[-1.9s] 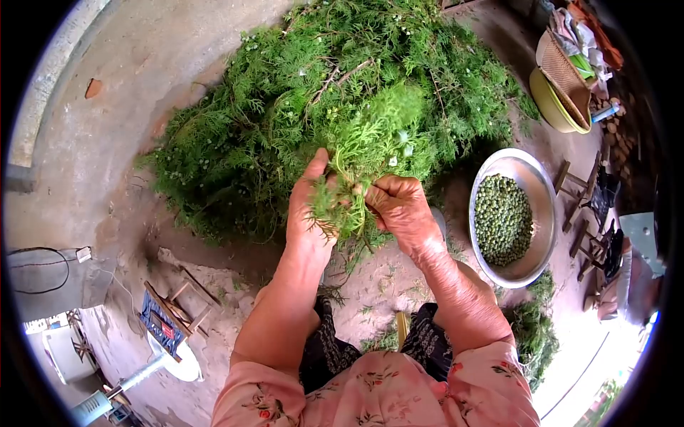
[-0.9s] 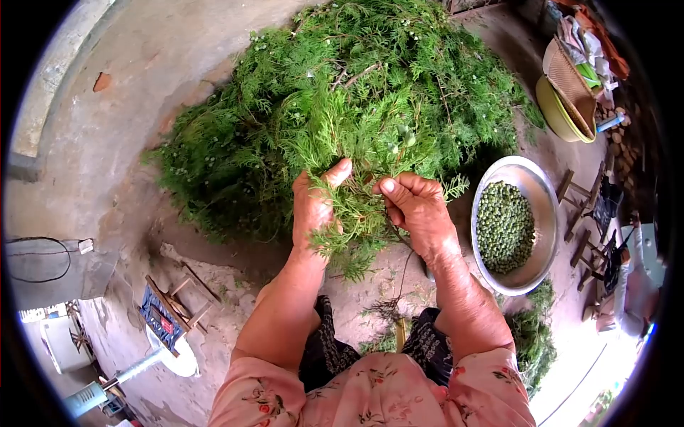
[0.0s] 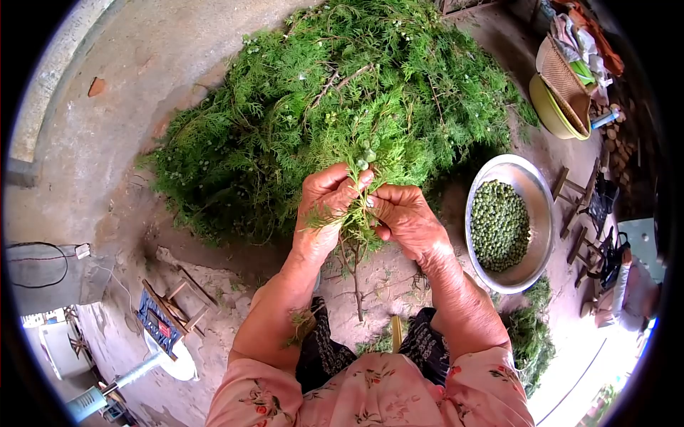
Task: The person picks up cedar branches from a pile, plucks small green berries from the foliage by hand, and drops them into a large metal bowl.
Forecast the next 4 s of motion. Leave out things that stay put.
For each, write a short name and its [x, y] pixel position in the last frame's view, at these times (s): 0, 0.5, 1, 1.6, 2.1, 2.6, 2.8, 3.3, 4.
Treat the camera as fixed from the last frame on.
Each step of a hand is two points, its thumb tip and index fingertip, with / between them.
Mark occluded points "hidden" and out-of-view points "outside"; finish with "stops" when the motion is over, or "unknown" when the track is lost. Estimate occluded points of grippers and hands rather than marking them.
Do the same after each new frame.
cedar branch with berries: [358, 208] [364, 211] [369, 216] [370, 216] [365, 218] [367, 224] [366, 224] [344, 219] [357, 219]
handful of small green berries: hidden hidden hidden [409, 174] [416, 201] [408, 207] [403, 211] [524, 209] hidden
left hand: [368, 177]/[364, 187] [373, 184]/[367, 174] [380, 189]/[377, 190] [381, 191]/[369, 184] [378, 193]/[376, 191] [379, 195]/[381, 196] [372, 201]/[378, 201] [314, 196]/[323, 161] [336, 174]/[339, 189]
right hand: [365, 199]/[362, 211] [392, 172]/[391, 156] [391, 174]/[385, 172] [387, 179]/[388, 171] [409, 164]/[401, 166] [392, 174]/[386, 178] [407, 168]/[397, 177] [530, 198]/[530, 196] [385, 213]/[375, 218]

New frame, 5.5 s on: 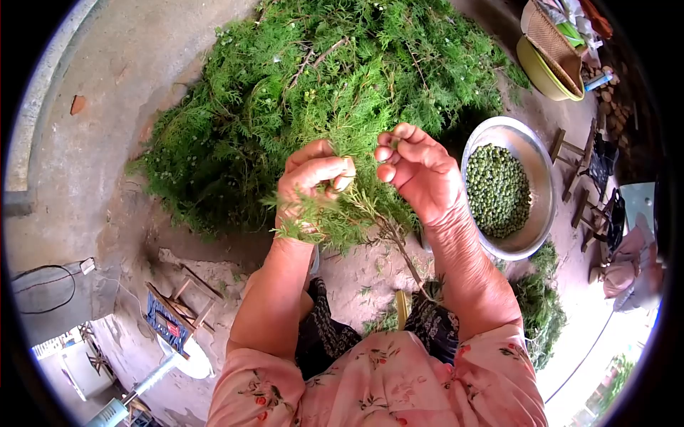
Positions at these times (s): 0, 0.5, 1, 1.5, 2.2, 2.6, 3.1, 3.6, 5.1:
cedar branch with berries: [340, 213] [319, 217] [312, 236] [355, 155] [341, 167] [347, 160] [347, 173] [353, 184] [356, 198]
left hand: [336, 159]/[334, 171] [282, 158]/[291, 191] [302, 188]/[294, 210] [325, 159]/[325, 147] [353, 157]/[354, 152] [349, 148]/[356, 146] [352, 153]/[351, 143] [358, 161]/[355, 161] [354, 159]/[356, 160]
right hand: [402, 139]/[397, 141] [341, 178]/[353, 198] [328, 197]/[352, 220] [363, 164]/[386, 177] [353, 170]/[369, 186] [363, 160]/[370, 173] [376, 150]/[377, 142] [355, 160]/[358, 145] [367, 150]/[363, 158]

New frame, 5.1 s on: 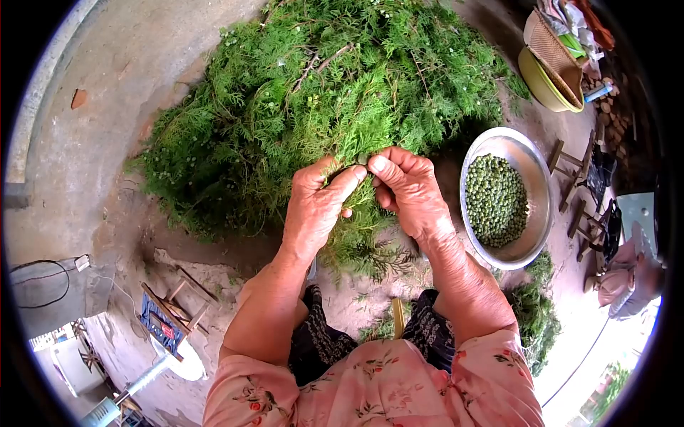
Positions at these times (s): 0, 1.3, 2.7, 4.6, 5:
cedar branch with berries: [361, 208] [370, 223] [305, 189] [537, 196] hidden
left hand: [360, 169]/[362, 170] [366, 171]/[367, 169] [257, 152]/[275, 141] [267, 138]/[278, 134] [256, 138]/[264, 137]
right hand: [374, 160]/[369, 168] [400, 153]/[395, 163] [377, 254]/[366, 201] [537, 229]/[532, 229] [546, 351]/[544, 348]

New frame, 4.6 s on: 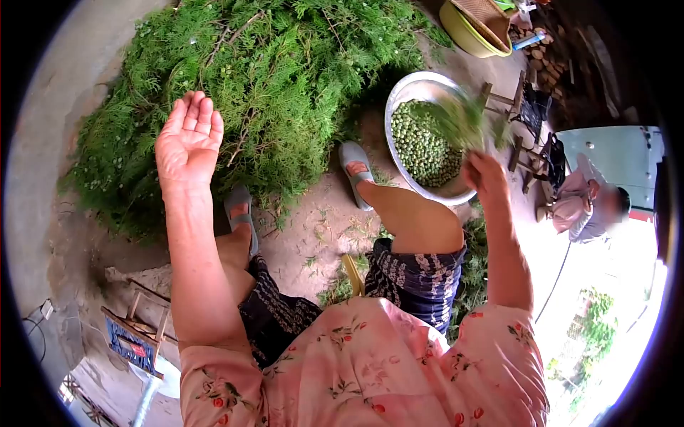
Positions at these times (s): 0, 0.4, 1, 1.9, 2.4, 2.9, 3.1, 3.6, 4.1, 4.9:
bushy cedar branch with berries: [262, 123] [262, 123] [262, 123] [274, 80] [250, 81] [242, 91] [245, 104] [249, 122] [280, 156] [285, 156]
left hand: [178, 103]/[189, 97] [168, 106]/[175, 103] [135, 122]/[141, 119] [162, 106]/[167, 103] [210, 86]/[172, 78] [159, 97]/[174, 94] [168, 94]/[176, 84] [218, 89]/[202, 78] [274, 109]/[272, 101] [279, 105]/[276, 100]
right hand: [473, 154]/[468, 155] [513, 279]/[511, 277] [271, 146]/[271, 152] [271, 140]/[274, 144] [267, 178]/[270, 154] [271, 192]/[268, 162] [273, 181]/[267, 177] [263, 207]/[243, 206] [266, 111]/[279, 104] [288, 88]/[294, 69]

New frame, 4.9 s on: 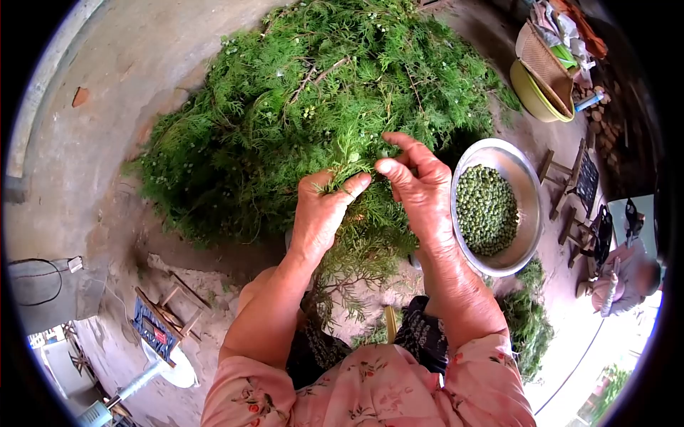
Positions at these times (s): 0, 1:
right hand: [378, 165]/[385, 145] [397, 164]/[384, 165]

